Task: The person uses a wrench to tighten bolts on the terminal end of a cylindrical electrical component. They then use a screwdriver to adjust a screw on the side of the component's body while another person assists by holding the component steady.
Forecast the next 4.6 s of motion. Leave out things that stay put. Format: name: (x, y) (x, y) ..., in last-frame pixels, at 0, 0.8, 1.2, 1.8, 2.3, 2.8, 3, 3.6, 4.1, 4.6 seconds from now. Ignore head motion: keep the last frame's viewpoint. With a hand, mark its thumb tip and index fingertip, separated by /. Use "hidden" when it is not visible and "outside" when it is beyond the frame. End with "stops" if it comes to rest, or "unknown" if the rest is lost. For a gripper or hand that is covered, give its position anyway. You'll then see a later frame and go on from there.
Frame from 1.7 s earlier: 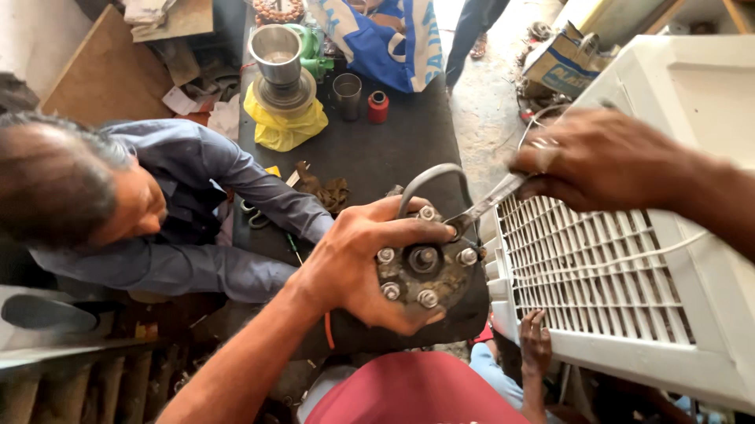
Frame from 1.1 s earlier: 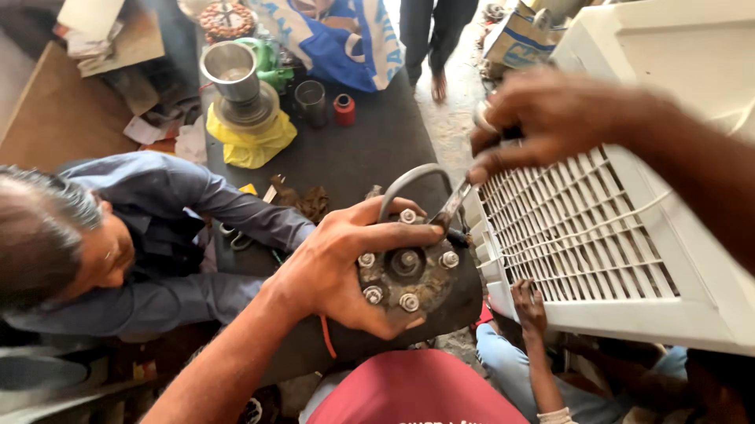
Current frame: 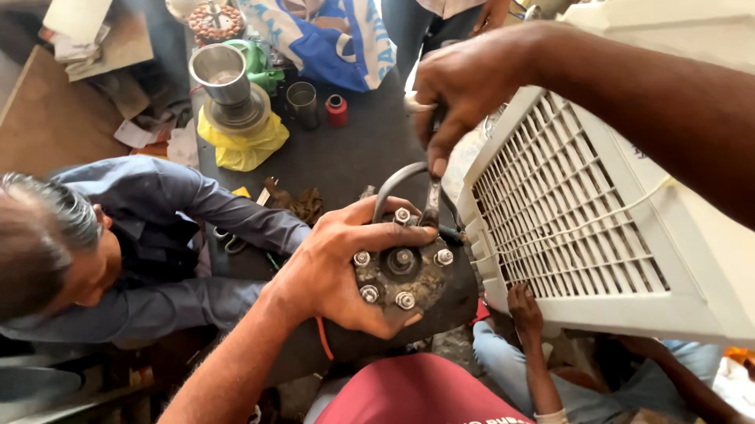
cylindrical motor with bolts and grey cable: (401, 264) (410, 266) (408, 268) (417, 267) (420, 271) (414, 272) (415, 275) (418, 278) (409, 264) (404, 254)
steel combination wrench: (438, 147) (482, 152) (457, 150) (500, 149) (480, 149) (549, 186) (517, 160) (465, 157) (507, 153) (511, 159)
left hand: (402, 316)/(424, 239) (415, 323)/(438, 239) (406, 322)/(430, 245) (417, 319)/(444, 240) (419, 323)/(444, 245) (412, 326)/(444, 240) (407, 332)/(447, 244) (417, 334)/(445, 259) (406, 319)/(429, 240) (403, 300)/(426, 223)
right hand: (432, 176)/(429, 157) (473, 186)/(478, 157) (449, 181)/(447, 151) (478, 181)/(482, 157) (474, 193)/(458, 169) (501, 220)/(521, 189) (492, 208)/(505, 173) (475, 204)/(479, 168) (478, 201)/(483, 161) (485, 190)/(495, 161)

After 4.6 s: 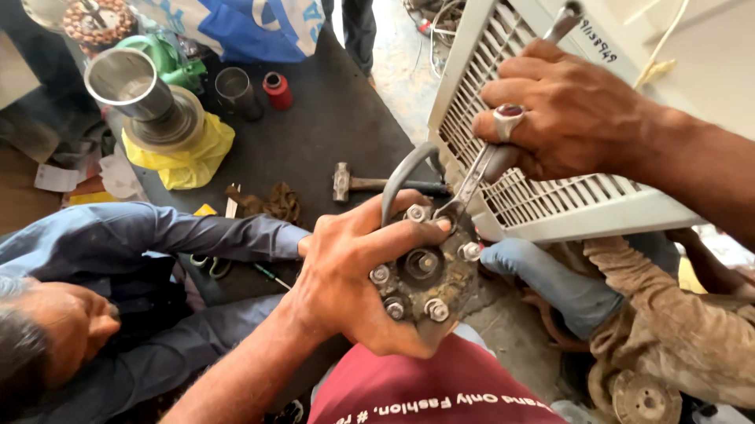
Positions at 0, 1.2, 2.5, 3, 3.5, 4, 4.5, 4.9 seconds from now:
cylindrical motor with bolts and grey cable: (425, 269) (421, 284) (446, 277) (419, 283) (432, 282) stops
steel combination wrench: (505, 124) (483, 208) (584, 237) (560, 322) (497, 321) (560, 287) (550, 259) (549, 257)
left hand: (436, 316)/(441, 230) (460, 346)/(434, 281) (485, 294)/(425, 244) (458, 325)/(431, 241) (450, 330)/(440, 251) (458, 320)/(435, 251) (452, 312)/(422, 256) (467, 302)/(420, 253)
right hand: (484, 164)/(487, 130) (467, 225)/(436, 225) (593, 248)/(580, 223) (556, 333)/(579, 314) (499, 334)/(509, 309) (532, 294)/(552, 258) (548, 288)/(554, 245) (555, 272)/(518, 254)

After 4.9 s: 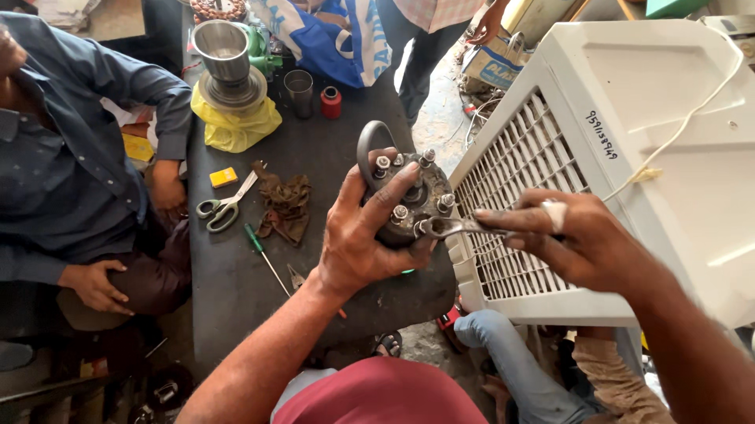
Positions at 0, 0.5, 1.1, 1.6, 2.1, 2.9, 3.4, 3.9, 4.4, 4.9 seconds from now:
cylindrical motor with bolts and grey cable: (410, 203) (404, 199) (393, 190) (386, 198) (389, 190) stops
steel combination wrench: (507, 227) (503, 202) (450, 335) (508, 209) (501, 238) (500, 202) (472, 275) (505, 228) (499, 207) (507, 233)
left hand: (434, 235)/(411, 168) (428, 241)/(405, 166) (418, 235)/(394, 163) (415, 238)/(389, 162) (417, 235)/(389, 155) stops
right hand: (509, 244)/(484, 218) (507, 208)/(463, 201) (442, 308)/(447, 267) (474, 221)/(458, 211) (471, 239)/(469, 234) (460, 214)/(458, 217) (444, 244)/(445, 269) (473, 219)/(473, 230) (451, 214)/(465, 230) (499, 228)/(490, 229)

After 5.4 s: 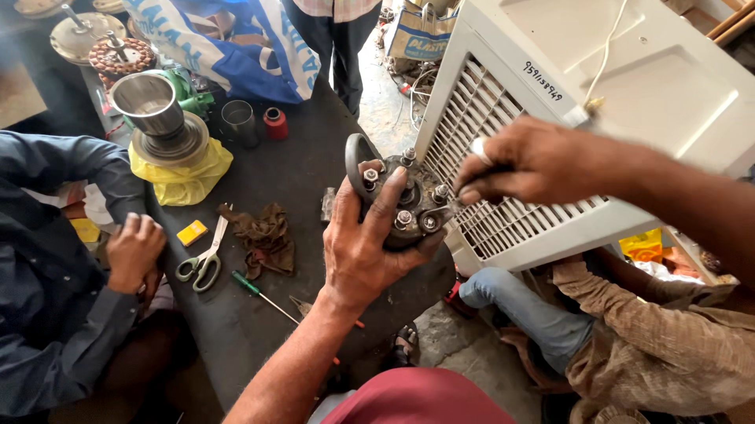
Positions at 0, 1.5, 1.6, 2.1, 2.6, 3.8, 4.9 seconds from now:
cylindrical motor with bolts and grey cable: (405, 203) (405, 200) (407, 204) (412, 214) (396, 204) (426, 226) (429, 218)
steel combination wrench: (510, 167) (519, 244) (520, 221) (511, 194) (457, 314) (550, 171) (502, 155)
left hand: (438, 235)/(401, 172) (438, 232)/(399, 171) (442, 238)/(406, 173) (445, 246)/(408, 178) (432, 241)/(395, 174) (462, 237)/(425, 180) (450, 254)/(452, 220)
right hand: (467, 197)/(459, 196) (486, 233)/(490, 256) (482, 218)/(496, 231) (464, 213)/(478, 206) outside (753, 124)/(663, 163) (589, 78)/(577, 120)

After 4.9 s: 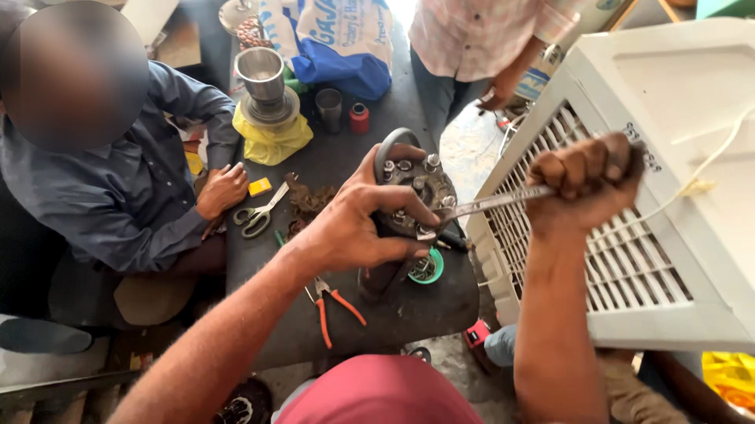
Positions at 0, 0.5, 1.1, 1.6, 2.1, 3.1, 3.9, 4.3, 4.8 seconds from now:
cylindrical motor with bolts and grey cable: (407, 214) (395, 218) (393, 209) (390, 213) (402, 218) (384, 217) (385, 213) (389, 214) (391, 206)
steel combination wrench: (525, 194) (528, 239) (346, 291) (524, 264) (528, 263) (513, 253) (387, 307) (503, 269) (498, 262)
left hand: (417, 258)/(427, 223) (410, 253)/(417, 211) (413, 249)/(395, 195) (413, 249)/(419, 201) (419, 254)/(418, 214) (412, 262)/(373, 118) (415, 252)/(389, 134) (417, 254)/(390, 135) (421, 239)/(400, 158)
right hand: (646, 142)/(616, 181) (686, 223)/(638, 255) (375, 370)/(401, 401) (699, 311)/(631, 326) (690, 271)/(636, 301) (674, 270)/(615, 293) (405, 353)/(412, 393) (687, 322)/(621, 328) (655, 325)/(600, 330)

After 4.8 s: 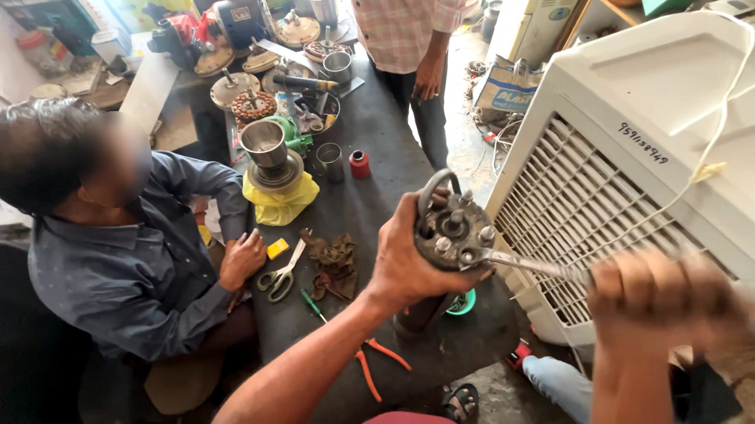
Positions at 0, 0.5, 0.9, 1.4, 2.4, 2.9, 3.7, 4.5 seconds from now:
cylindrical motor with bolts and grey cable: (446, 245) (453, 240) (443, 249) (448, 251) (460, 250) (427, 258) (442, 232) (459, 223)
steel combination wrench: (560, 272) (568, 315) (516, 382) (561, 255) (566, 323) (475, 381) (404, 198) (404, 198)
hammer with dark handle: hidden hidden (492, 283) (492, 283) (492, 283) (459, 263) (441, 252) (485, 126)
left hand: (485, 270)/(441, 198) (487, 273)/(445, 200) (482, 279)/(434, 205) (486, 282)/(441, 196) (485, 288)/(454, 201) (455, 275)/(423, 205) (477, 275)/(423, 204) (483, 272)/(436, 191)
right hand: (745, 298)/(685, 314) outside/(681, 406) (546, 390)/outside (722, 215)/(679, 252) outside/(692, 403) outside (423, 228)/(415, 223) (483, 112)/(481, 110)

